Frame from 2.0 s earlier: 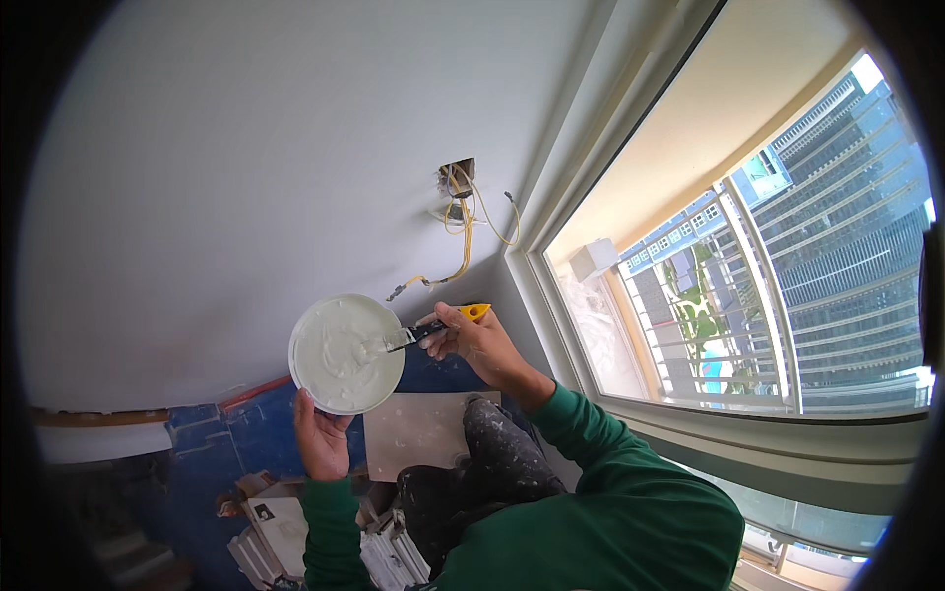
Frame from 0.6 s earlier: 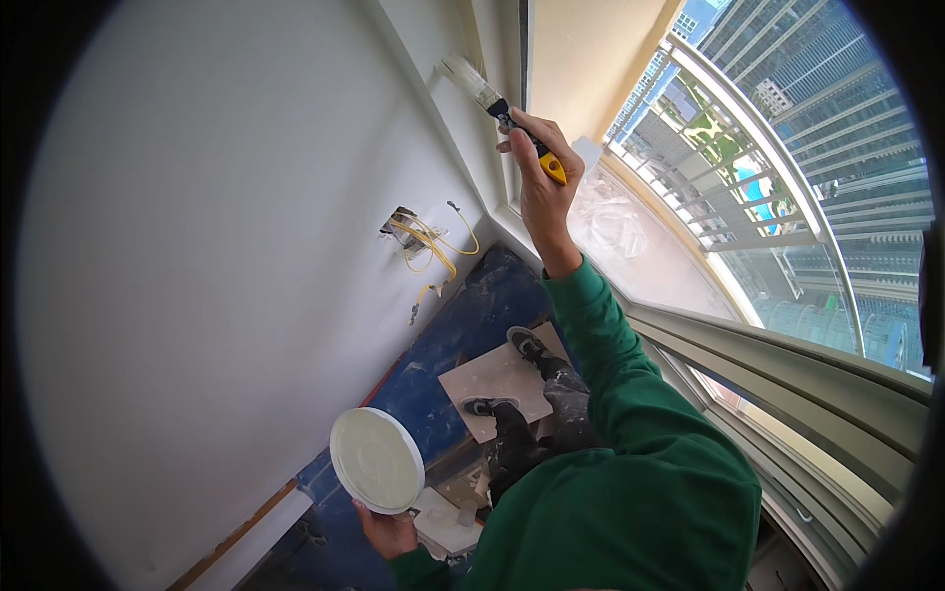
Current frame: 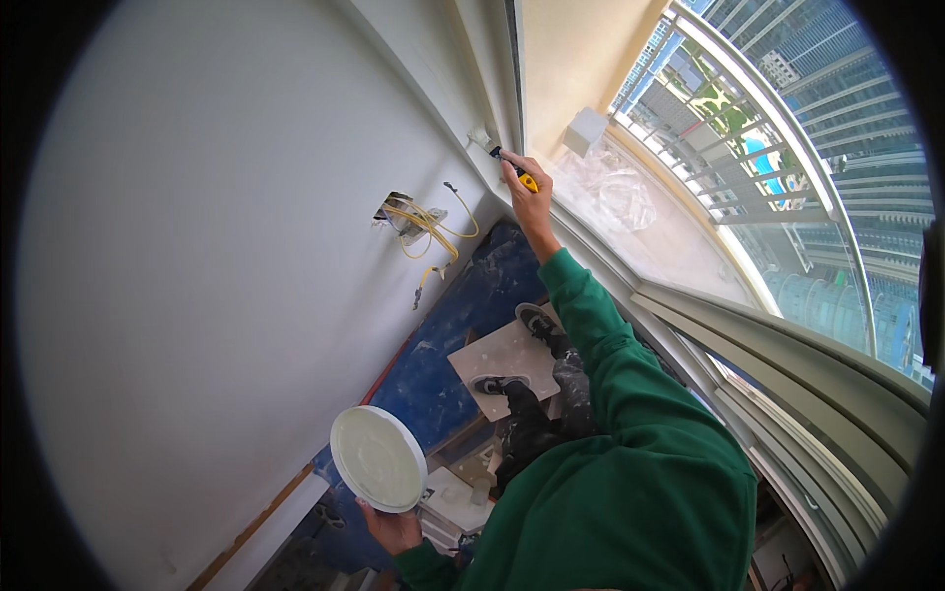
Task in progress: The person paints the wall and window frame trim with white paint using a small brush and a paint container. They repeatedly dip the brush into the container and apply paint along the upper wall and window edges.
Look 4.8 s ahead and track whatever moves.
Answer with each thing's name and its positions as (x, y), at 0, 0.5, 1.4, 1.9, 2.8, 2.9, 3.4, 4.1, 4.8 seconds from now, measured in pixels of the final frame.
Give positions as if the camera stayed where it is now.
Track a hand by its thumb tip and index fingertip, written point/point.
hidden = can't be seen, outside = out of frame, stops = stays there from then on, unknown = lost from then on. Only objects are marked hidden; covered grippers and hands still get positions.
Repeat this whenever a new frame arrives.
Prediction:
round white paint container lid: (378, 458) (373, 458) (376, 460) (372, 467) (358, 461) stops
small paintbrush with black and yellow handle: (505, 161) (480, 60) (493, 22) (497, 170) (479, 132) (516, 164) (474, 90) (476, 87) (497, 176)
left hand: (357, 502)/(362, 475) (352, 506)/(359, 476) (357, 507)/(359, 480) (352, 512)/(358, 483) (340, 505)/(343, 480) stops
right hand: (504, 164)/(502, 152) (478, 78)/(479, 50) (485, 42)/(489, 14) (495, 172)/(495, 162) (489, 149)/(487, 136) (518, 174)/(515, 156) (487, 115)/(481, 87) (494, 101)/(481, 82) (498, 174)/(498, 172)

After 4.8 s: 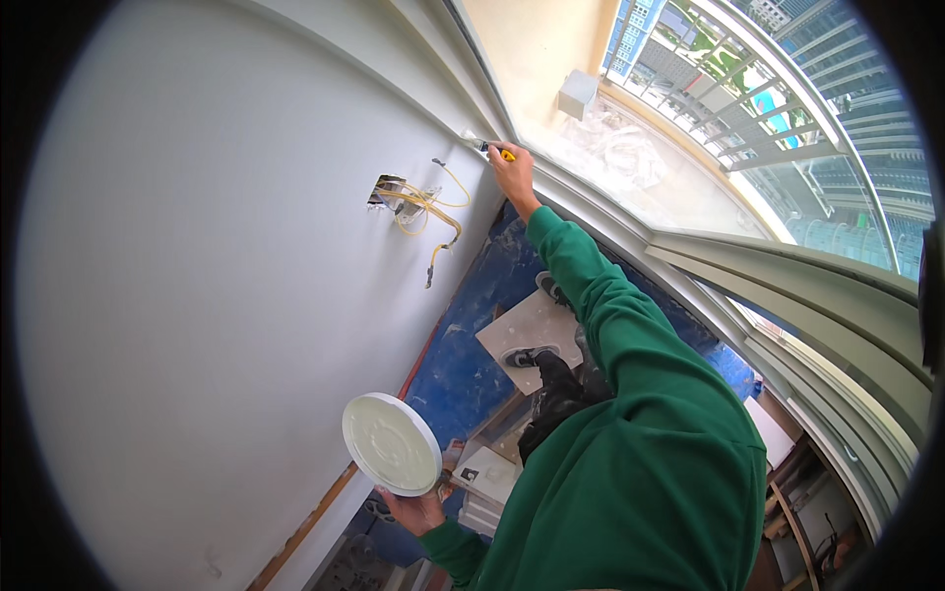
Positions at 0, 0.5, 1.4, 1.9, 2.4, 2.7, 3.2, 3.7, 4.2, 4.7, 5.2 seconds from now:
small paintbrush with black and yellow handle: (489, 148) (461, 109) (450, 109) (432, 63) (394, 10) (442, 95) (395, 30) (482, 143) (460, 105) outside (443, 79)
left hand: (376, 494)/(378, 461) (375, 496)/(376, 465) (373, 488)/(379, 458) (375, 498)/(376, 467) (374, 494)/(372, 465) (381, 493)/(379, 465) (386, 493)/(385, 463) (392, 504)/(393, 475) (388, 496)/(388, 466) (386, 494)/(385, 467) (392, 491)/(391, 462)
right hand: (489, 146)/(489, 144) (476, 115)/(465, 105) (457, 109)/(449, 97) (448, 71)/(435, 60) (416, 39)/(406, 6) (445, 100)/(439, 81) (411, 51)/(398, 25) (485, 152)/(482, 140) (465, 107)/(460, 94) outside (445, 78)/(449, 71)

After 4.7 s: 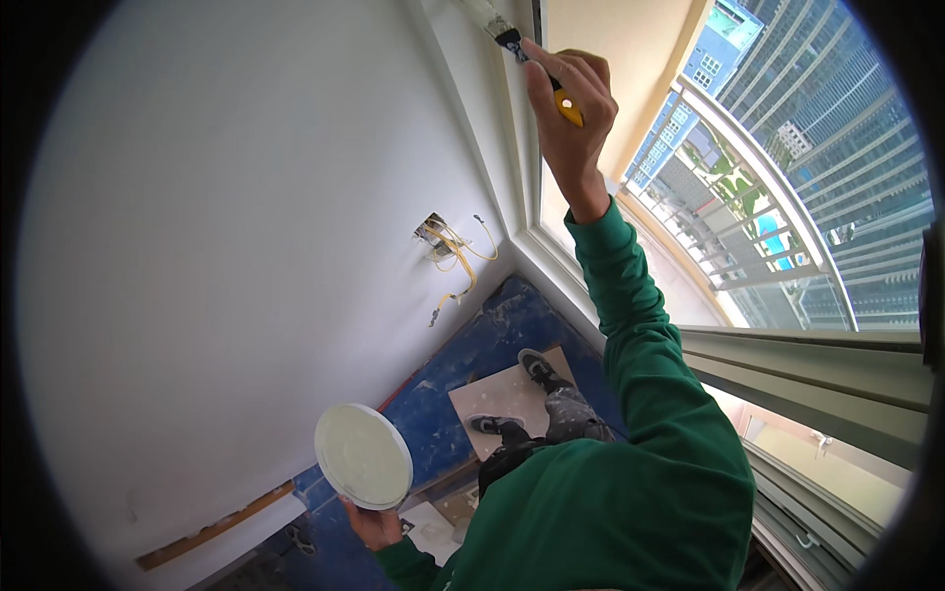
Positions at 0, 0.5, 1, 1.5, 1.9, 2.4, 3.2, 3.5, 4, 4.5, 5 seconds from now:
round white paint container lid: (363, 457) (374, 452) (386, 460) (391, 473) (388, 459) (384, 468) (395, 449) (396, 455) (380, 422) (341, 408) (332, 393)
small paintbrush with black and yellow handle: (521, 52) (516, 151) (519, 100) (528, 204) (525, 115) (531, 150) (545, 99) (529, 148) (482, 263) (375, 366) (380, 384)
left hand: (340, 497)/(345, 472) (346, 496)/(351, 470) (358, 503)/(363, 480) (361, 514)/(367, 491) (360, 502)/(366, 479) (355, 509)/(360, 486) (367, 496)/(371, 470) (369, 502)/(373, 475) (368, 474)/(368, 452) (336, 449)/(336, 424) (321, 428)/(326, 402)
right hand: (525, 74)/(527, 55) (518, 151)/(521, 147) (511, 118)/(519, 94) (522, 210)/(528, 199) (520, 113)/(527, 106) (529, 167)/(533, 145) (544, 122)/(547, 97) (533, 164)/(531, 145) (500, 252)/(492, 253) (379, 364)/(378, 354) (385, 381)/(388, 377)

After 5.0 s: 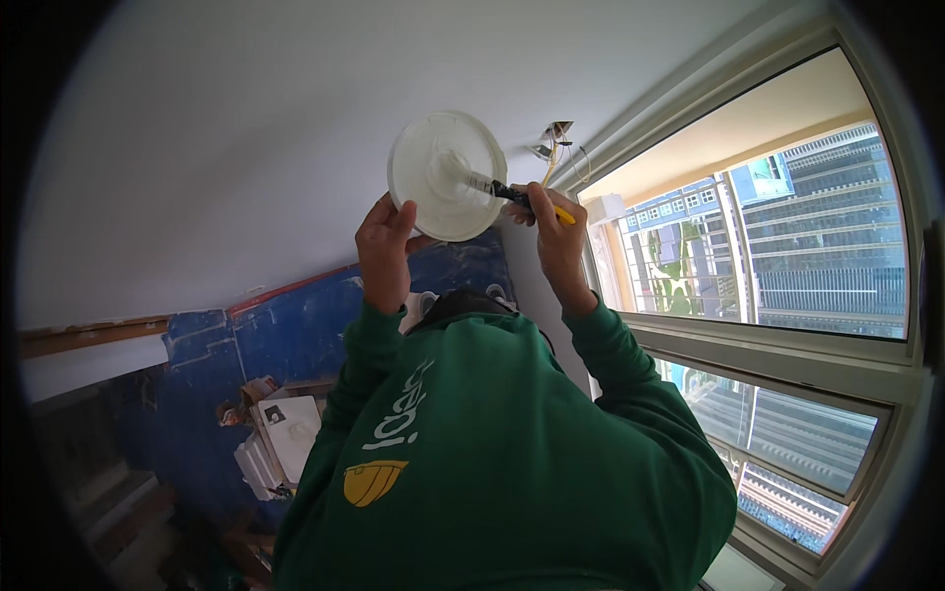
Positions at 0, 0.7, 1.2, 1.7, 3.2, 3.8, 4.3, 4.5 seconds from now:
round white paint container lid: (447, 176) (468, 141) (512, 149) (514, 162) (416, 155) (412, 170) stops
small paintbrush with black and yellow handle: (511, 194) (559, 172) (569, 201) (641, 152) (737, 69) (755, 58) (803, 17) (793, 13)
left hand: (408, 201)/(415, 186) (437, 170)/(435, 152) (477, 171)/(473, 157) (459, 172)/(474, 163) (365, 181)/(380, 167) (362, 199)/(375, 185) stops
right hand: (532, 189)/(514, 194) (592, 167)/(566, 170) (605, 191)/(575, 201) (670, 167)/(658, 174) (739, 70)/(738, 70) (759, 56)/(761, 55) (793, 12)/(801, 16) (786, 14)/(793, 17)

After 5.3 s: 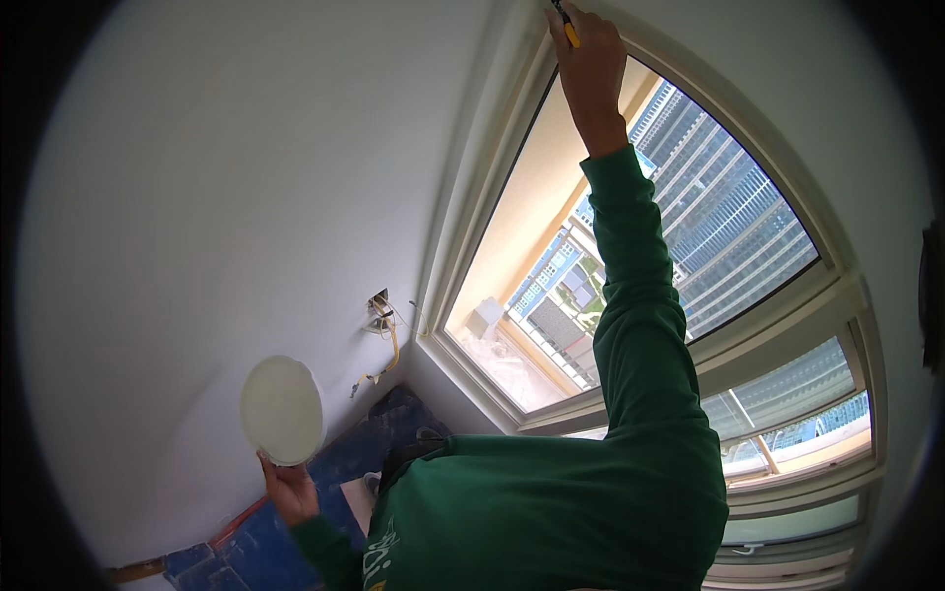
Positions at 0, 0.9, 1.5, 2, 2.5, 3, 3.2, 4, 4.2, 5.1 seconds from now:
round white paint container lid: (282, 411) (266, 419) (270, 408) (259, 402) (260, 413) (278, 411) (275, 409) stops
small paintbrush with black and yellow handle: (561, 15) (510, 149) (541, 77) (557, 52) (565, 61) (491, 157) (470, 202) (466, 208) (455, 247) (570, 27)
left hand: (258, 455)/(262, 435) (243, 467)/(246, 445) (242, 457)/(249, 434) (234, 449)/(239, 425) (235, 456)/(241, 435) (247, 452)/(255, 430) (244, 448)/(253, 428) (240, 455)/(250, 437) stops
right hand: (555, 31)/(569, 25) (512, 152)/(510, 148) (537, 88)/(542, 77) (559, 61)/(556, 57) (555, 71)/(560, 60) (486, 168)/(491, 153) (466, 214)/(468, 202) (463, 220)/(465, 207) (452, 256)/(452, 247) (563, 35)/(564, 29)

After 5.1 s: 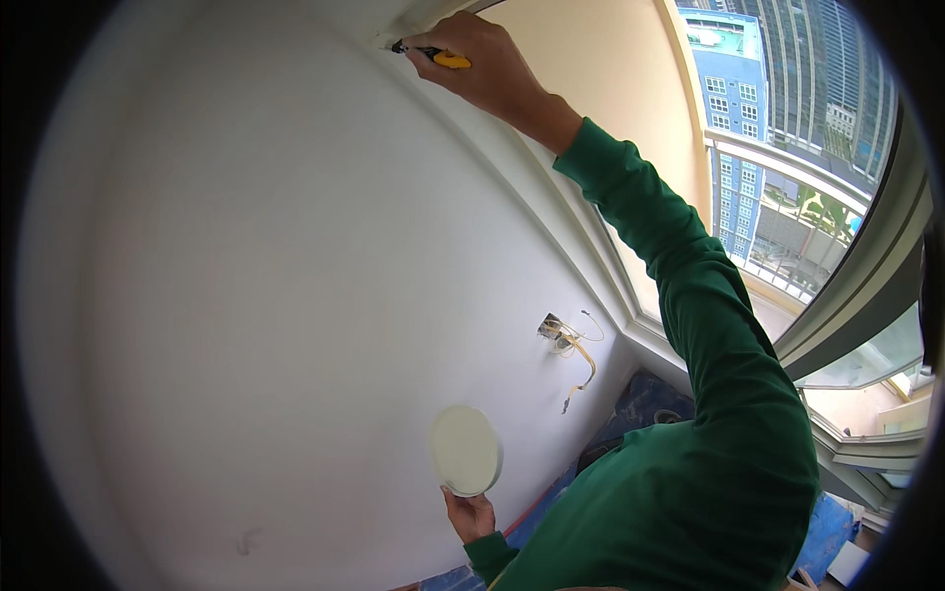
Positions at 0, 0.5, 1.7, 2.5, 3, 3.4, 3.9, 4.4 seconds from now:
round white paint container lid: (467, 451) (470, 449) (469, 442) (477, 438) (485, 449) stops
small paintbrush with black and yellow handle: (416, 50) (432, 57) (454, 43) (562, 177) (442, 57) (554, 179) (582, 213) (454, 53)
right hand: (418, 64)/(420, 53) (427, 65)/(431, 54) (458, 62)/(454, 46) (569, 194)/(559, 177) (446, 76)/(432, 57) (562, 192)/(548, 175) (589, 223)/(576, 203) (463, 69)/(450, 44)

